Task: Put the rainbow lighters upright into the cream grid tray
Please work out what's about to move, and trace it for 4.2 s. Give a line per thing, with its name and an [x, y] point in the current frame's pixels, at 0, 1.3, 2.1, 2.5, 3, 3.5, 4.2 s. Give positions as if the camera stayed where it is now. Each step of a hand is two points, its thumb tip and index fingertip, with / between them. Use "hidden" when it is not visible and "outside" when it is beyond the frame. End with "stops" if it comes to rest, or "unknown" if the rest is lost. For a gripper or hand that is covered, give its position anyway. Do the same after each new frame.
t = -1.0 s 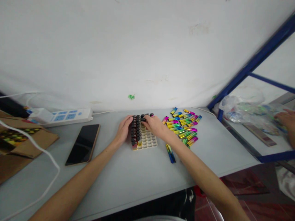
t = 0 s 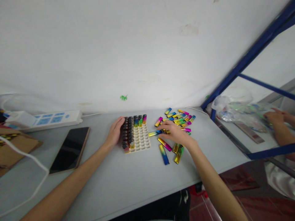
blue and gold lighter: [155, 133] [160, 128] [159, 127] [147, 129] [137, 126] [137, 125] [136, 124]
right hand: [160, 135]/[157, 131] [158, 122]/[155, 125] [158, 120]/[157, 131] [142, 127]/[145, 128] [137, 125]/[139, 127] [134, 126]/[139, 126] [165, 128]/[173, 125]

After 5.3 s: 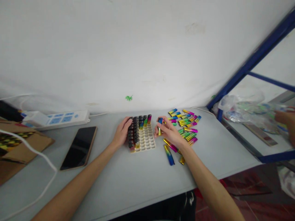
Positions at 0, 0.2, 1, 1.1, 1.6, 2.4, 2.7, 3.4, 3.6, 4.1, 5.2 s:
blue and gold lighter: [160, 126] [160, 123] [158, 124] [157, 124] [143, 127] stops
blue and gold lighter: [169, 155] [169, 155] [169, 155] [169, 155] [169, 155] [169, 155] [170, 155] [168, 131] [159, 124] [155, 127] [145, 130]

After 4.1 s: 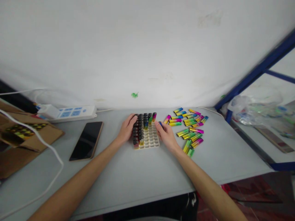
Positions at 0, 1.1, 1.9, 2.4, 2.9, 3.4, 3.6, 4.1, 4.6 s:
blue and gold lighter: [160, 125] [150, 127] [147, 127] stops
blue and gold lighter: [177, 117] [177, 117] [177, 117] [177, 117] [176, 111] [162, 127] [159, 129] stops
right hand: [155, 122]/[159, 131] [151, 125]/[152, 131] [150, 127]/[151, 127] [179, 119]/[176, 118] [177, 113]/[175, 111] [162, 118]/[159, 124] [155, 125]/[153, 131] [155, 123]/[157, 138] [158, 121]/[153, 134]

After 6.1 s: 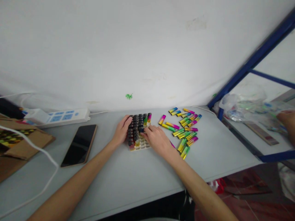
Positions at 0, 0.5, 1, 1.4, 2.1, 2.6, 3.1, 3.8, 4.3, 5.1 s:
blue and gold lighter: [173, 110] [173, 110] [173, 110] [172, 113] [159, 118] [162, 124] [158, 126] [145, 133] [141, 133] [142, 133]
right hand: [141, 134]/[145, 134] [145, 134]/[147, 133] [176, 108]/[179, 107] [167, 114]/[171, 109] [157, 119]/[155, 118] [155, 120]/[160, 131] [152, 125]/[156, 133] [146, 132]/[151, 138] [142, 136]/[144, 138] [183, 117]/[182, 118]

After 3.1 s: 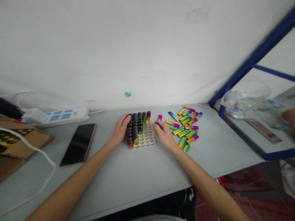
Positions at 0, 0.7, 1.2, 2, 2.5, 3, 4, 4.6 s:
blue and gold lighter: [157, 124] [144, 132] [140, 132] stops
blue and gold lighter: [173, 116] [173, 116] [173, 116] [173, 116] [173, 116] [169, 116] [161, 124] [161, 124]
right hand: [151, 123]/[156, 131] [145, 131]/[150, 136] [141, 134]/[144, 136] [184, 115]/[182, 116] [179, 115]/[178, 114] [167, 115]/[166, 113] [161, 115]/[160, 130] [159, 116]/[159, 129]

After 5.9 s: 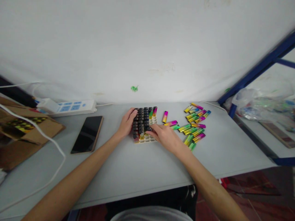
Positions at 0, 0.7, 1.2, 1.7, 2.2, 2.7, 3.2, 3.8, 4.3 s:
green and gold lighter: [174, 127] [174, 127] [174, 127] [175, 128] [173, 123] [172, 122] [170, 127] [165, 122] [156, 117]
right hand: [146, 133]/[151, 134] [146, 134]/[151, 133] [185, 113]/[184, 114] [174, 131]/[176, 125] [171, 124]/[172, 119] [167, 116]/[164, 118] [161, 124]/[167, 132] [158, 120]/[162, 126] [151, 116]/[156, 120]

